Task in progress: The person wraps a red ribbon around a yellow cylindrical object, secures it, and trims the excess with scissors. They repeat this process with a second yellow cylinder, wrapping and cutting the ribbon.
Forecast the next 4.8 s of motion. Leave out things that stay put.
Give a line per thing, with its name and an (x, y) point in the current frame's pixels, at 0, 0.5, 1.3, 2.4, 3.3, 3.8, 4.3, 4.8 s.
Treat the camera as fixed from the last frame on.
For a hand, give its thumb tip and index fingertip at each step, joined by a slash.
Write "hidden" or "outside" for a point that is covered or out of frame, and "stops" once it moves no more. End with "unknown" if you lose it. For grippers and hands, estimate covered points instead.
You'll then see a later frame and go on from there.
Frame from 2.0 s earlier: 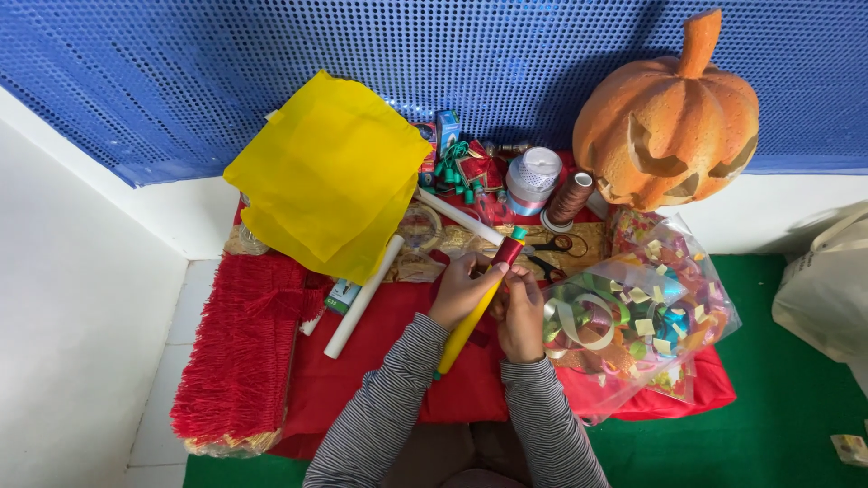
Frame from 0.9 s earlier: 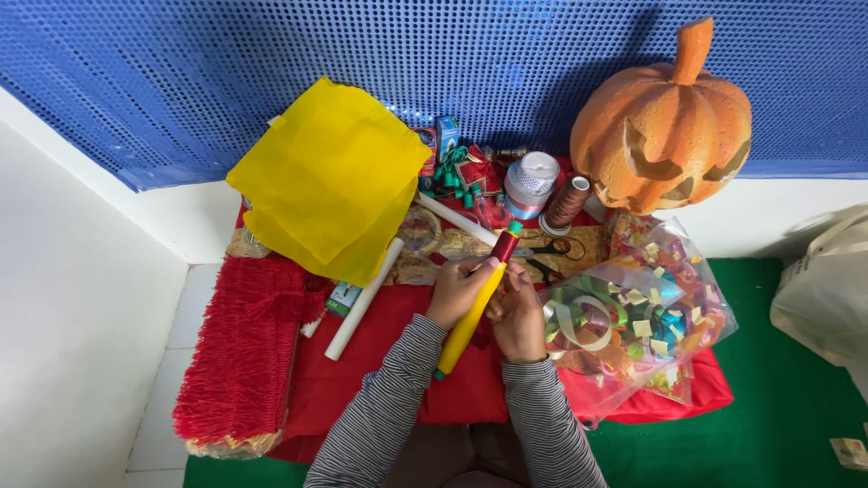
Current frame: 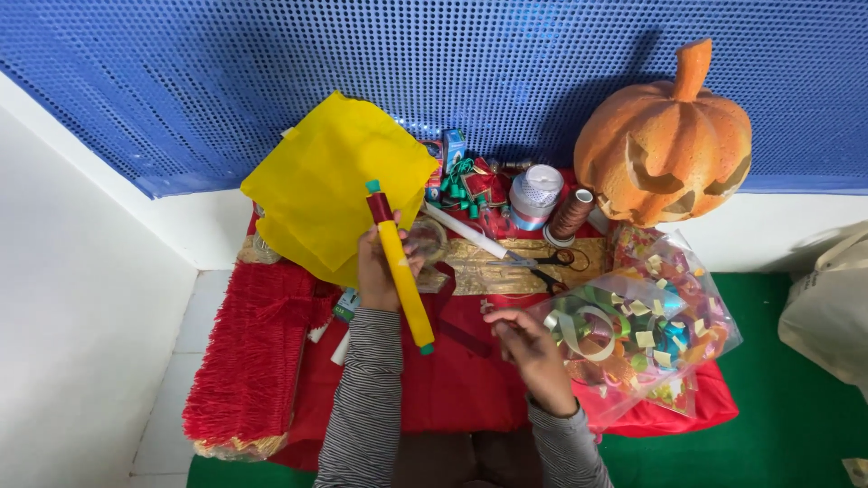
yellow cylinder with red band and green tips: (400, 268) (398, 273) (446, 277) (482, 300) (502, 316) (492, 311) (471, 295) (456, 280)
dark red ribbon strip: (465, 339) (462, 337) (541, 352) (527, 365) (525, 355) (520, 351) (485, 333) (469, 321)
left hand: (378, 225)/(400, 214) (373, 232)/(401, 217) (444, 244)/(462, 238) (503, 285)/(512, 271) (521, 316)/(539, 295) (530, 318)/(526, 314) (507, 293)/(490, 300) (475, 255)/(477, 251)
right hand: (500, 325)/(487, 320) (495, 361)/(477, 352) (536, 341)/(533, 341) (549, 335)/(577, 312) (532, 314)/(565, 286) (545, 312)/(573, 294) (633, 378)/(667, 352) (595, 262)/(589, 251)

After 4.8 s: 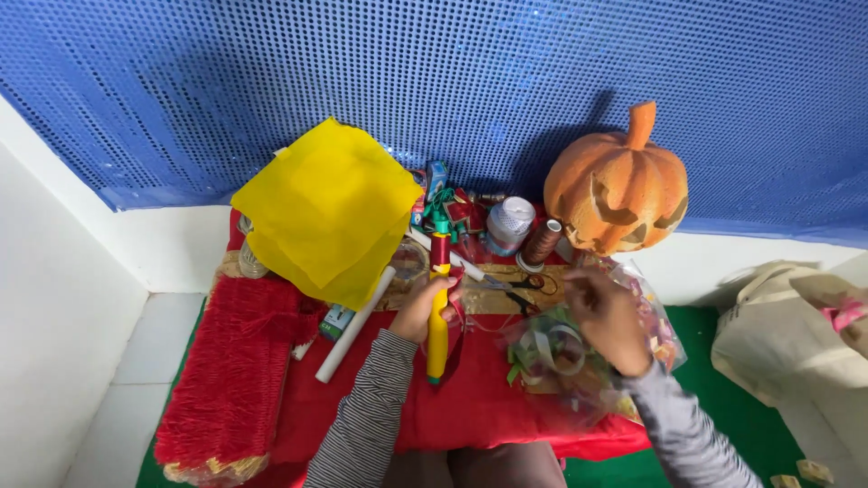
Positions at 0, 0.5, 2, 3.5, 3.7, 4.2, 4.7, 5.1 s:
yellow cylinder with red band and green tips: (439, 304) (445, 307) (444, 312) (453, 335) stops
dark red ribbon strip: (458, 339) (464, 333) (462, 334) (459, 355) stops
black-handled scissors: (509, 287) (509, 288) (538, 278) (501, 378) (501, 376) (487, 379) stops
left hand: (458, 280)/(459, 277) (470, 280)/(462, 277) (479, 286)/(468, 285) (488, 343)/(467, 346) (488, 347)/(475, 347) (485, 338)/(466, 340) stops
right hand: (569, 289)/(563, 278) (532, 293)/(534, 283) (550, 280)/(557, 273) (490, 426)/(478, 386) (479, 427)/(478, 387) (479, 423)/(469, 399) (481, 420)/(473, 403) (481, 419)/(473, 405)

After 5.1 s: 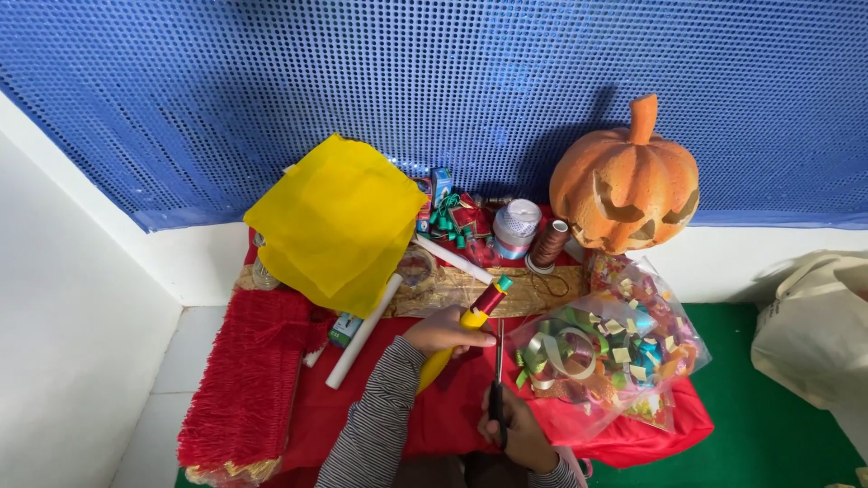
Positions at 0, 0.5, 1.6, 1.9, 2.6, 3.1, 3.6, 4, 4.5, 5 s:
dark red ribbon strip: (464, 358) (463, 359) (463, 364) (472, 360) (476, 358) (476, 360) (478, 354) stops
black-handled scissors: (498, 381) (496, 382) (501, 388) (501, 387) (497, 385) (498, 388) (518, 383) (507, 387) stops
right hand: (489, 422)/(483, 408) (490, 423)/(484, 411) (503, 429)/(487, 414) (497, 429)/(487, 415) (487, 426)/(484, 413) (487, 425)/(490, 419) (528, 423)/(501, 414) (510, 430)/(491, 415) (504, 427)/(492, 417) (503, 428)/(492, 413)

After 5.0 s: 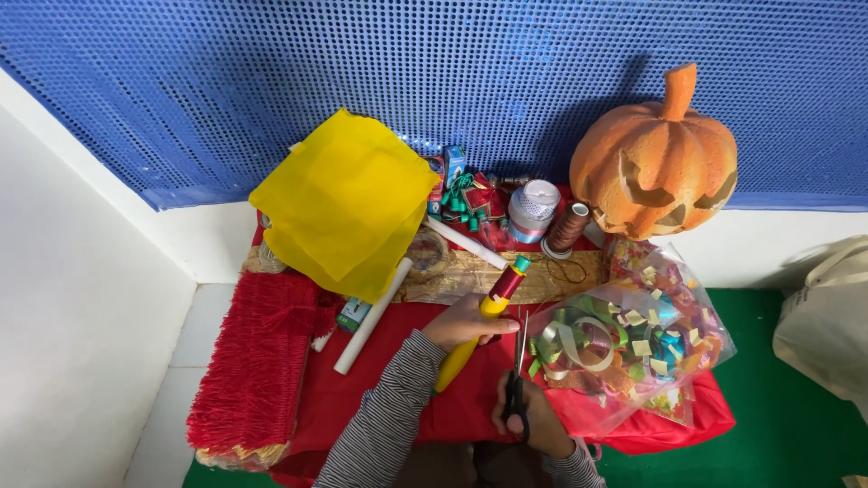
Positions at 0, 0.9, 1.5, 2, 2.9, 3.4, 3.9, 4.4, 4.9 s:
yellow cylinder with red band and green tips: (479, 325) (481, 327) (485, 331) (486, 333) (487, 340) stops
dark red ribbon strip: (494, 339) (496, 339) (500, 346) (501, 348) (503, 354) stops
left hand: (518, 329)/(497, 334) (522, 331)/(502, 333) (524, 339)/(503, 341) (524, 342)/(502, 342) (524, 342)/(542, 326) (523, 344)/(499, 348) (522, 342)/(522, 341) (526, 342)/(501, 343) (524, 343)/(503, 342)

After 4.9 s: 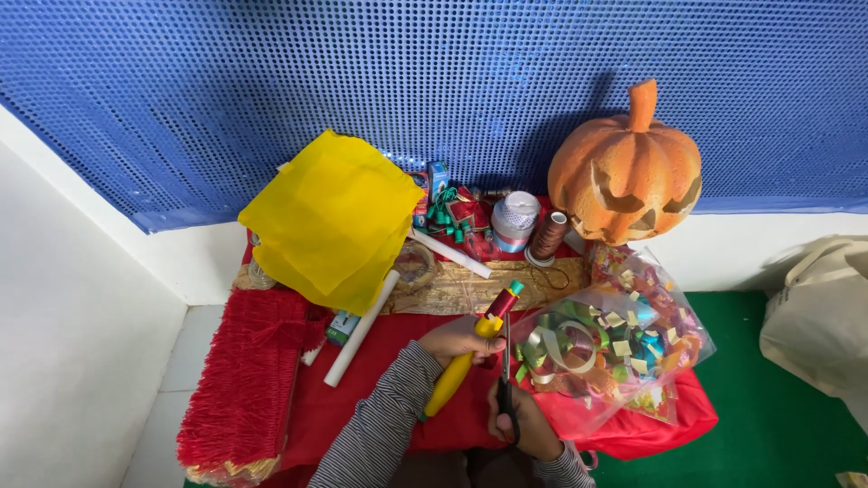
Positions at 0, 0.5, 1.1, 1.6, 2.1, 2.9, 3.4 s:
yellow cylinder with red band and green tips: (471, 350) (467, 349) (462, 341) (458, 330) stops
dark red ribbon strip: (488, 362) (485, 359) (479, 352) (476, 343) stops
left hand: (508, 348)/(488, 348) (505, 348)/(482, 349) (497, 330)/(505, 338) (490, 311)/(506, 306) (491, 317)/(509, 311) stops
right hand: (501, 417)/(496, 411) (505, 422)/(499, 413) (535, 418)/(505, 408) (516, 419)/(498, 410) (496, 420)/(492, 414) (484, 414)/(491, 411) (485, 408)/(491, 408)

